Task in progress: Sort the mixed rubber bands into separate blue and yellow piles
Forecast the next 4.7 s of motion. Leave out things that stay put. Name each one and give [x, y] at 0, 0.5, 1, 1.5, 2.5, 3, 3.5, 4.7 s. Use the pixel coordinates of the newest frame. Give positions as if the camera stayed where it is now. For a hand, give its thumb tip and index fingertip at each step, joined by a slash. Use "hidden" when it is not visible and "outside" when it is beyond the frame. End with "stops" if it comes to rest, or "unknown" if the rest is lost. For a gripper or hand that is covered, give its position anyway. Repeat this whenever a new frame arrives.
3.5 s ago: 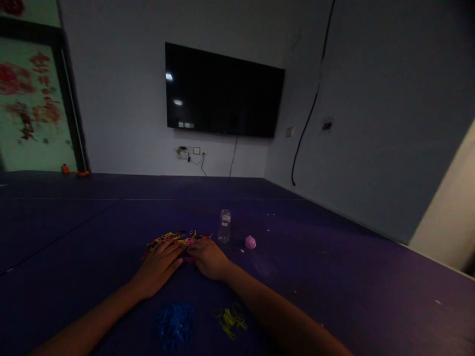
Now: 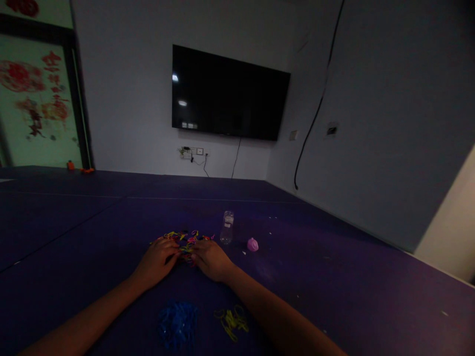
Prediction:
left hand: [178, 255]/[182, 258] [178, 257]/[187, 254] [177, 253]/[180, 258] [177, 256]/[182, 262] [177, 251]/[184, 249] [173, 246]/[180, 244] [171, 246]/[177, 243] [176, 256]/[181, 255]

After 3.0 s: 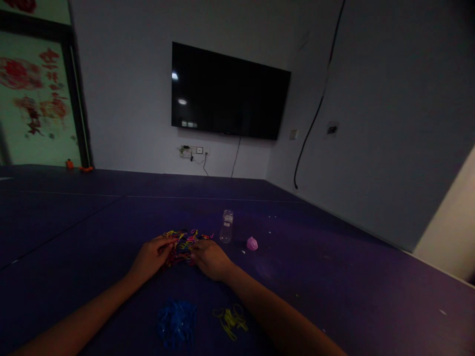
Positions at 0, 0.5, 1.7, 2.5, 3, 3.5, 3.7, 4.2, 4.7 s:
yellow rubber band: hidden hidden hidden hidden hidden [189, 254] [188, 254] [188, 258] [193, 267]
left hand: [172, 245]/[179, 243] [170, 245]/[176, 242] [175, 255]/[180, 254] [174, 253]/[183, 252] [172, 255]/[183, 257] [183, 257]/[186, 255] [184, 256]/[186, 254] [185, 260]/[187, 260] [192, 273]/[192, 267]
right hand: [193, 256]/[190, 257] [192, 257]/[190, 256] [192, 258]/[188, 257] [197, 257]/[190, 259] [197, 256]/[190, 259] [191, 255]/[186, 251] [188, 257]/[186, 249] [185, 263]/[185, 257] [194, 273]/[191, 266]

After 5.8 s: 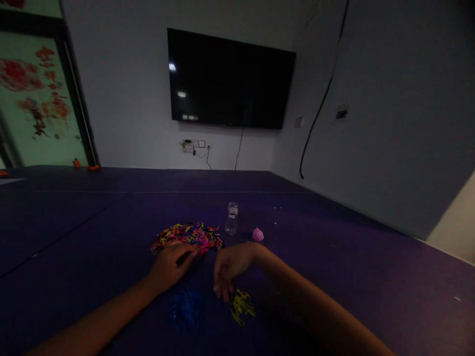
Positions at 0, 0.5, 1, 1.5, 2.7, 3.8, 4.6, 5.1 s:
left hand: [196, 254]/[197, 254] [182, 241]/[186, 244] [186, 245]/[190, 244] [183, 244]/[186, 243] [185, 246]/[191, 252] [184, 245]/[193, 244] [191, 256]/[208, 249] [192, 248]/[196, 239]
right hand: [215, 298]/[221, 302] [219, 236]/[214, 238] [218, 244]/[212, 244] stops

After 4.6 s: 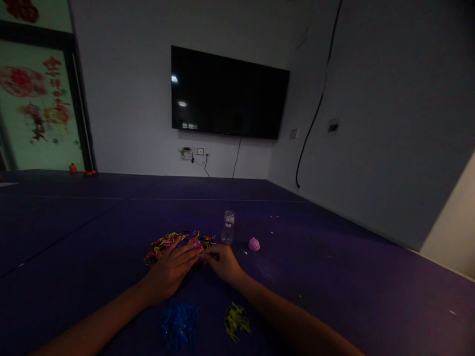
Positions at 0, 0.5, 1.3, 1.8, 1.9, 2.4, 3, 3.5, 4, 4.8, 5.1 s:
left hand: [186, 266]/[203, 259] [187, 258]/[192, 248] [187, 255]/[194, 245] [193, 255]/[197, 247] [192, 255]/[196, 248] [190, 254]/[195, 249] [187, 251]/[194, 246] [191, 263]/[205, 251] [192, 269]/[206, 252] [194, 270]/[209, 254] [194, 271]/[208, 261]

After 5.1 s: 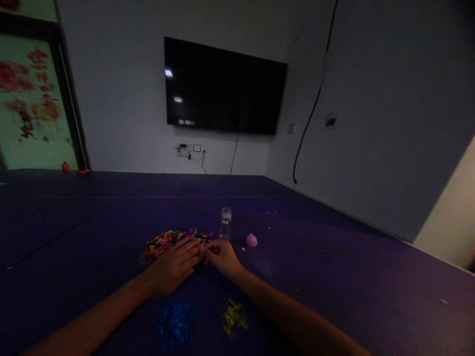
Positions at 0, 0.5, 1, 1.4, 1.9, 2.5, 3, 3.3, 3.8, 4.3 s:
yellow rubber band: [203, 249] [225, 279] [226, 328] hidden hidden hidden hidden hidden hidden hidden
left hand: [191, 268]/[205, 258] [184, 250]/[188, 251] [187, 256]/[192, 258] [190, 257]/[190, 262] [189, 260]/[190, 265] [187, 259]/[191, 263] [186, 260]/[188, 267] stops
right hand: [199, 249]/[200, 256] [223, 278]/[226, 284] [227, 322]/[230, 322] [234, 301]/[234, 312] [233, 297]/[226, 287] [228, 283]/[214, 270] [207, 263]/[190, 263] [207, 263]/[192, 262] [207, 260]/[194, 257] [209, 260]/[196, 258]

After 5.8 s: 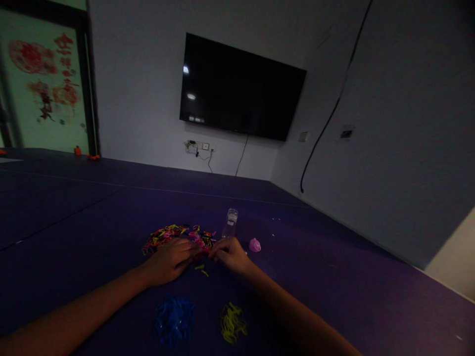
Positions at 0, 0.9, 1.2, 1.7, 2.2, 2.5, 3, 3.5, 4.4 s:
yellow rubber band: [202, 270] [202, 284] [224, 312] hidden hidden hidden hidden hidden hidden
left hand: [192, 260]/[205, 254] [192, 257]/[198, 258] [190, 256]/[196, 257] [192, 259]/[201, 256] [195, 267]/[206, 251] [195, 262]/[201, 255] [194, 261]/[201, 254] [192, 261]/[203, 254] [182, 249]/[194, 250]
right hand: [217, 254]/[209, 260] [212, 282]/[208, 291] [233, 312]/[232, 321] [219, 249]/[211, 250] [208, 261]/[199, 252] [209, 259]/[201, 253] [208, 259]/[200, 251] [207, 262]/[199, 251] [208, 260]/[201, 257]

